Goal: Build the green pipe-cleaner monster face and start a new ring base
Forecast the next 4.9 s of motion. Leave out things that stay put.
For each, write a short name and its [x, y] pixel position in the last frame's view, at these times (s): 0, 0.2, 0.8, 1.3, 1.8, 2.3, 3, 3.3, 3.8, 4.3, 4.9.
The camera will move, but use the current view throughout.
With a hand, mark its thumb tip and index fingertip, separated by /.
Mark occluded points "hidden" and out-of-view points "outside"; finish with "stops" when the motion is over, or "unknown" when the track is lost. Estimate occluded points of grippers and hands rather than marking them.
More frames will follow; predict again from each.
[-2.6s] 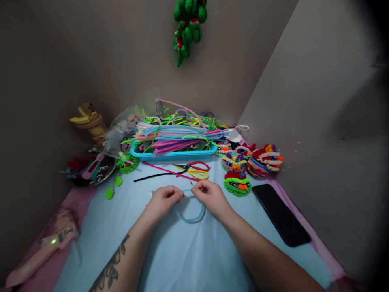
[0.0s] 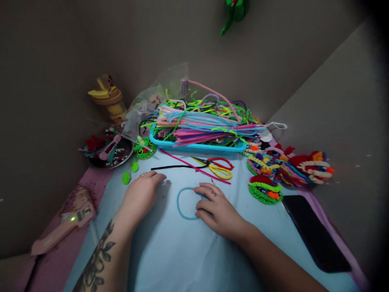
left hand: [158, 182]/[167, 179] [166, 187]/[172, 184] [182, 213]/[186, 191] [182, 210]/[183, 192] [182, 211]/[183, 192] [181, 210]/[183, 193] [178, 203]/[183, 192] [178, 204]/[183, 192] [180, 196]/[182, 190] [187, 215]/[190, 191] [188, 220]/[188, 191]
right hand: [198, 211]/[195, 211] [200, 207]/[193, 198] [197, 215]/[191, 184] [198, 216]/[193, 184] [205, 206]/[196, 186] [201, 208]/[195, 189] [201, 208]/[195, 189] [198, 212]/[195, 189] [203, 201]/[198, 185] [197, 218]/[191, 189] [196, 217]/[191, 189]

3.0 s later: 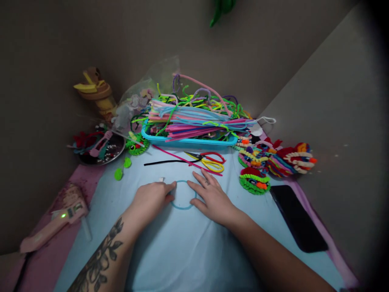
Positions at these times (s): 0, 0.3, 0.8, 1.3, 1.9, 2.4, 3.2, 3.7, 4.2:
left hand: [170, 197]/[175, 186] [171, 197]/[176, 186] [172, 190]/[175, 184] [179, 207]/[182, 185] [180, 212]/[181, 185] [178, 210]/[178, 183] [169, 190]/[173, 178] [169, 191]/[173, 180] [169, 193]/[174, 183]
right hand: [193, 200]/[188, 182] [190, 204]/[188, 183] [195, 194]/[190, 179] [189, 210]/[184, 183] [188, 210]/[184, 183] [190, 200]/[187, 177] [188, 121]/[186, 121] [187, 125]/[184, 123] [206, 124]/[206, 126]

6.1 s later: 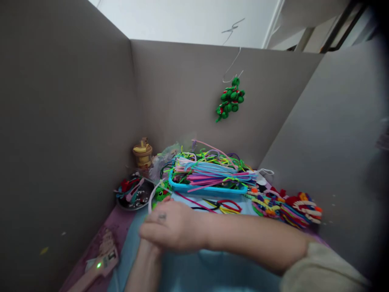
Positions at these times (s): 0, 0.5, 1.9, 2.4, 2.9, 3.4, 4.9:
pale pink pipe cleaner: [153, 193] [214, 209] [228, 283] [225, 273] [229, 244] [228, 244] outside
left hand: [163, 199]/[167, 193] [174, 206]/[177, 203] [231, 240]/[231, 241] [233, 239]/[233, 247] [229, 246]/[232, 246] [230, 250]/[231, 243] [237, 244]/[234, 255]
right hand: [149, 232]/[143, 236] [252, 214]/[253, 204] [227, 244]/[228, 249] [225, 245]/[225, 248] [231, 240]/[230, 242] [230, 241]/[229, 245] [231, 242]/[232, 245]

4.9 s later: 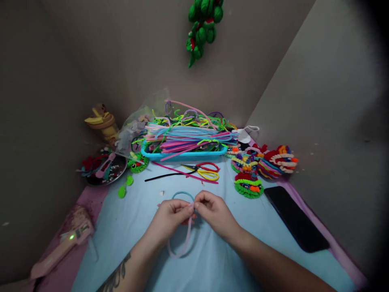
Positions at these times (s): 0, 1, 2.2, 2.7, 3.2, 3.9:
pale pink pipe cleaner: [181, 247] [186, 256] [201, 196] [201, 196] [199, 191] [202, 184]
left hand: [197, 207]/[196, 215] [197, 208]/[195, 221] [188, 207]/[186, 206] [184, 206]/[184, 206] [181, 202]/[179, 200] [184, 199]/[178, 200]
right hand: [195, 204]/[195, 207] [195, 204]/[189, 204] [218, 174]/[220, 182] [218, 174]/[219, 183] [219, 174]/[220, 183] [206, 192]/[200, 184]

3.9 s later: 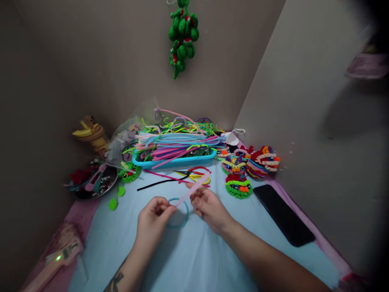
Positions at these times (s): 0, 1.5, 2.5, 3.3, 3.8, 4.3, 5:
pale pink pipe cleaner: [192, 190] [167, 206] [143, 217] [144, 217] [143, 216] [139, 205] [156, 220]
bright pink pipe cleaner: hidden hidden hidden hidden hidden [134, 206] [178, 231]
left hand: [175, 206]/[170, 208] [153, 193]/[156, 196] [134, 193]/[134, 194] [137, 193]/[137, 194] [138, 192]/[137, 193] [138, 190]/[138, 190] [157, 193]/[159, 196]
right hand: [195, 197]/[191, 189] [178, 215]/[184, 218] [167, 149]/[169, 149] [163, 162]/[165, 161] [151, 169]/[150, 168] [139, 232]/[134, 233] [199, 199]/[198, 198]

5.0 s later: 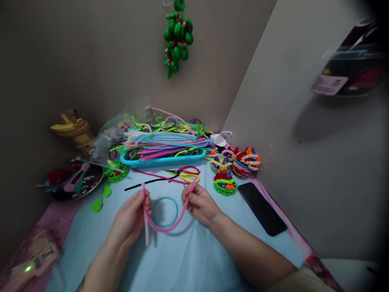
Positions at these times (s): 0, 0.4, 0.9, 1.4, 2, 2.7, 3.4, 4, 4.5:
pale pink pipe cleaner: [146, 219] [166, 210] [163, 209] [170, 216] [153, 201] [161, 220] [155, 223] [158, 231] [154, 244]
bright pink pipe cleaner: [168, 229] [170, 237] [167, 236] [167, 233] [173, 213] [182, 198] [182, 196] [178, 203] [154, 239]
left hand: [147, 193]/[149, 195] [172, 203]/[172, 209] [170, 201]/[171, 209] [178, 211]/[177, 215] [156, 198]/[159, 200] [169, 215]/[169, 214] [166, 211]/[163, 211] [160, 198]/[168, 197] [164, 203]/[169, 214]
right hand: [189, 196]/[188, 196] [167, 215]/[174, 215] [165, 218]/[173, 218] [175, 210]/[175, 208] [193, 185]/[195, 191] [201, 178]/[204, 184] [201, 179]/[203, 184] [193, 220]/[185, 224] [180, 221]/[175, 213]

